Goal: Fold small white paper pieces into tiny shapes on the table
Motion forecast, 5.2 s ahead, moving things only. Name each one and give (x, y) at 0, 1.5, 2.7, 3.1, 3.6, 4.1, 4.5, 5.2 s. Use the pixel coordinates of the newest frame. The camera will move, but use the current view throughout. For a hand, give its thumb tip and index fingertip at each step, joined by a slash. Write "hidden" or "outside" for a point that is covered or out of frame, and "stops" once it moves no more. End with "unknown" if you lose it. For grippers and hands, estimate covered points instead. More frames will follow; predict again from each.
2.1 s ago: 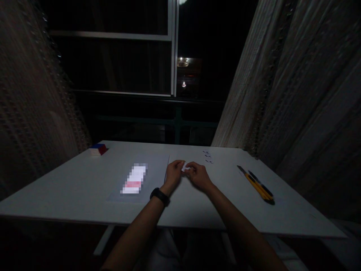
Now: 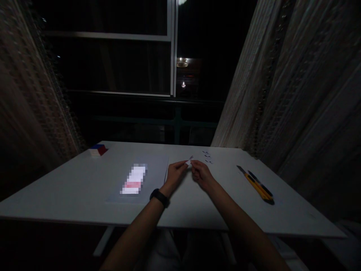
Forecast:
small folded white paper piece: (189, 163) (186, 167) (186, 170) (187, 167) (187, 165) (187, 166) (187, 164) (189, 163)
left hand: (189, 165)/(189, 162) (185, 165)/(187, 163) (187, 167)/(188, 167) (187, 167)/(187, 167) (187, 166)/(188, 166) (186, 166)/(187, 168) (187, 165)/(188, 166) (163, 165)/(158, 160)
right hand: (191, 162)/(191, 163) (189, 169)/(186, 168) (189, 171)/(186, 168) (189, 170)/(187, 168) (187, 170)/(187, 171) stops

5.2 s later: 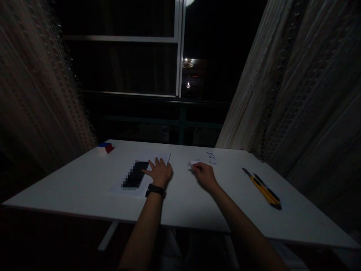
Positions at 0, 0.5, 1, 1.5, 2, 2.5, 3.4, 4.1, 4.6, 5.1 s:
small folded white paper piece: (193, 163) (193, 163) (196, 156) (199, 153) (193, 152) (193, 155) (193, 162) stops
left hand: (168, 164)/(163, 159) (181, 160)/(182, 159) (197, 159)/(198, 158) (199, 152)/(198, 154) (193, 151)/(192, 152) unknown
right hand: (193, 167)/(192, 169) (194, 166)/(193, 169) (198, 161)/(197, 162) (200, 155)/(199, 156) (196, 151)/(194, 152) (196, 155)/(194, 156) (196, 162)/(195, 160) stops

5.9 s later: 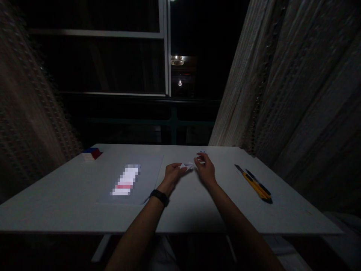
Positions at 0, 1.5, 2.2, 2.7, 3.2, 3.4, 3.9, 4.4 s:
left hand: (188, 168)/(184, 165) (185, 163)/(184, 170) (186, 163)/(185, 169) (187, 164)/(185, 170) (184, 163)/(182, 169) stops
right hand: (195, 160)/(197, 156) (188, 163)/(188, 166) (190, 161)/(189, 166) (188, 164)/(189, 164) (186, 168)/(184, 165) (187, 168)/(184, 165) (190, 166)/(185, 164) (190, 164)/(188, 163)

